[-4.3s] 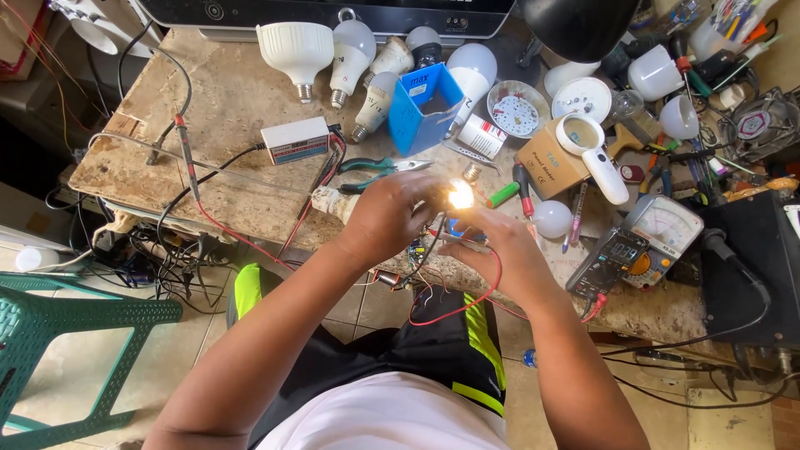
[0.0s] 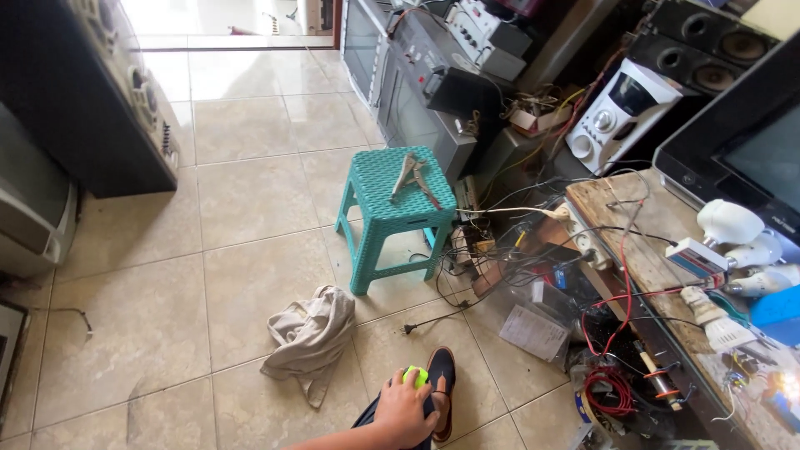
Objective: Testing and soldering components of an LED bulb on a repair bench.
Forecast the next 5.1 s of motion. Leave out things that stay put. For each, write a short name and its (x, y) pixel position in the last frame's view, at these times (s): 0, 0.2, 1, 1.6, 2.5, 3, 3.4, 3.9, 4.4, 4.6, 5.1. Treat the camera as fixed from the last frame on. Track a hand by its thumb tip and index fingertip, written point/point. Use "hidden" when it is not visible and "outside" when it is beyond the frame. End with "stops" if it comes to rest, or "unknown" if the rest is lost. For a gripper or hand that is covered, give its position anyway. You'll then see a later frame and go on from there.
left hand: (439, 414)/(430, 392) (458, 417)/(451, 400) (544, 370)/(534, 351) (548, 388)/(542, 369) (568, 340)/(553, 326) (579, 325)/(566, 319) (578, 328)/(568, 320) (578, 337)/(568, 326) (572, 336)/(565, 327) (581, 339)/(574, 332) (666, 449)/(681, 447)

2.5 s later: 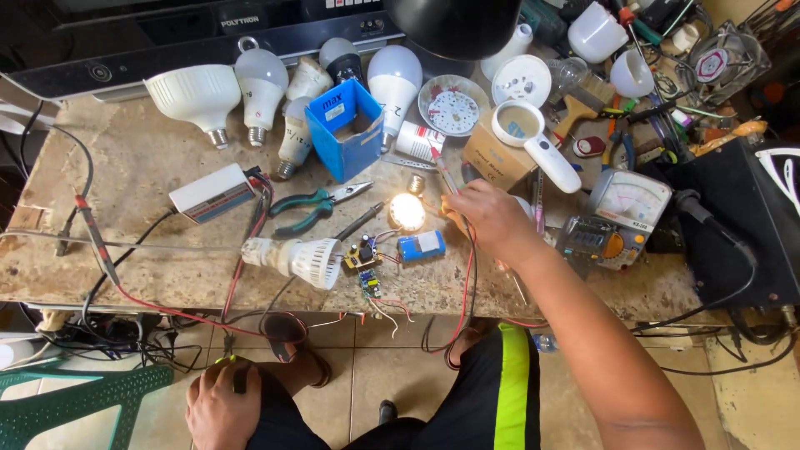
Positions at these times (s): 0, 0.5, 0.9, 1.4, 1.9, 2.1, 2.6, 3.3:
red multimeter probe: (446, 175) (448, 170) (466, 262) (497, 254) (501, 265) (528, 271) (529, 371) (512, 397)
black multimeter probe: hidden hidden hidden (492, 259) (513, 270) (522, 275) (519, 377) (505, 403)
left hand: (255, 370)/(239, 361) (240, 353)/(235, 346) (245, 354)/(237, 345) (259, 353)/(247, 342) (263, 341)/(252, 335) (266, 344)/(258, 339) (381, 412)/(386, 395) (404, 411)/(398, 393)
right hand: (479, 213)/(446, 198) (471, 208)/(457, 209) (476, 291)/(476, 295) (479, 304)/(487, 303) (474, 300)/(487, 292) (485, 316)/(505, 300) (496, 418)/(500, 411) (483, 443)/(491, 432)

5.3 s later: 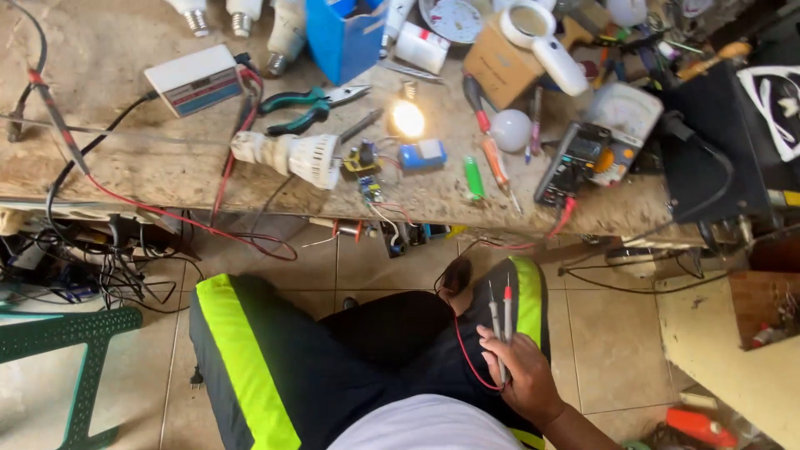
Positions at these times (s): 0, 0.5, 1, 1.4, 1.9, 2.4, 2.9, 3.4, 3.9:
red multimeter probe: (508, 315) (476, 346) (579, 219) (535, 170) (537, 170) (526, 190) (517, 185) (517, 181) (508, 176)
black multimeter probe: (496, 323) (456, 357) (436, 302) (442, 297) (453, 268) (450, 253) (449, 250) (449, 241) (455, 246)
green cylindrical battery: (472, 177) (472, 177) (472, 177) (472, 177) (479, 189) (478, 192) (473, 187) stops
right hand: (489, 355)/(483, 345) (464, 422)/(459, 386) (510, 248)/(529, 245) (474, 209)/(505, 206) (494, 205)/(509, 213) (492, 224)/(502, 235) (491, 218)/(499, 227) stops

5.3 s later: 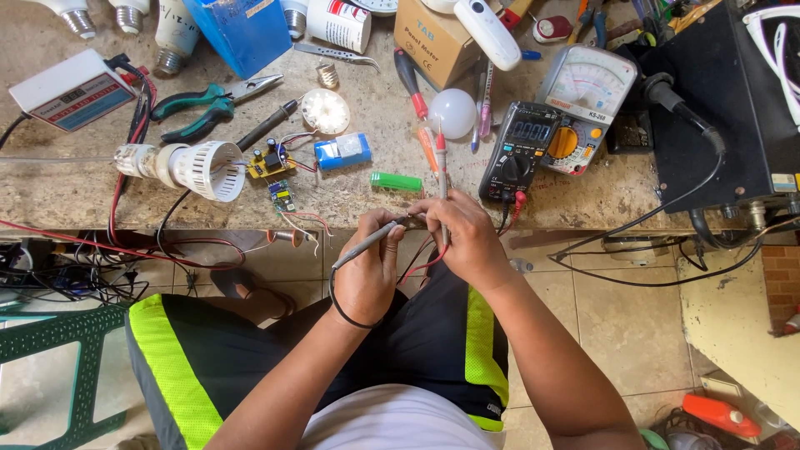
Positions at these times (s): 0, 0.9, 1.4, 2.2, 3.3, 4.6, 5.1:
red multimeter probe: (441, 171) (475, 234) (461, 231) (463, 229) (460, 229) (447, 256) (444, 225)
black multimeter probe: (368, 243) (377, 245) (379, 246) (384, 242) (389, 236) (437, 263) (437, 230)
left hand: (397, 227)/(393, 223) (407, 228)/(403, 219) (407, 228)/(402, 223) (410, 228)/(407, 222) (412, 227)/(404, 220) (411, 280)/(402, 250) (256, 318)/(253, 319)
right hand: (422, 220)/(434, 234) (469, 239)/(467, 219) (449, 231)/(449, 222) (449, 230)/(448, 224) (445, 231)/(446, 224) (439, 282)/(444, 275) (422, 254)/(418, 245)

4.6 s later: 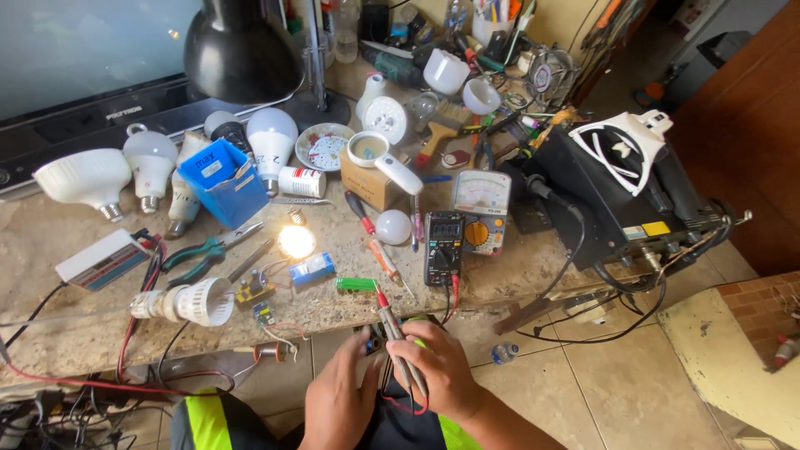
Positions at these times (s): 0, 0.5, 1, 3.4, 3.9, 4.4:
red multimeter probe: (395, 330) (392, 307) (378, 260) (388, 258) (384, 254) (389, 257)
black multimeter probe: (389, 337) (387, 312) (374, 264) hidden hidden hidden
left hand: (378, 363)/(367, 337) (246, 442)/(243, 444) (244, 440)/(239, 440) unknown
right hand: (395, 354)/(393, 345) (381, 335)/(374, 327) (372, 285)/(361, 273) (381, 282)/(375, 274) (368, 295)/(370, 271) (372, 307)/(384, 290)

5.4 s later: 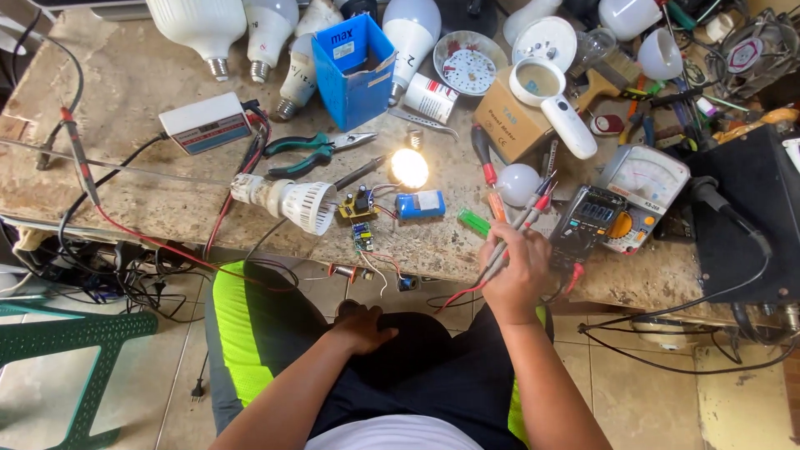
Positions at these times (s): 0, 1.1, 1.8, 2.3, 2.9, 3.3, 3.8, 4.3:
left hand: (397, 329)/(377, 318) (393, 320)/(377, 313) (388, 318)/(371, 311) (385, 318)/(371, 311) (296, 320)/(297, 320) (133, 261)/(121, 258) (128, 254)/(127, 260) (118, 263)/(118, 275)

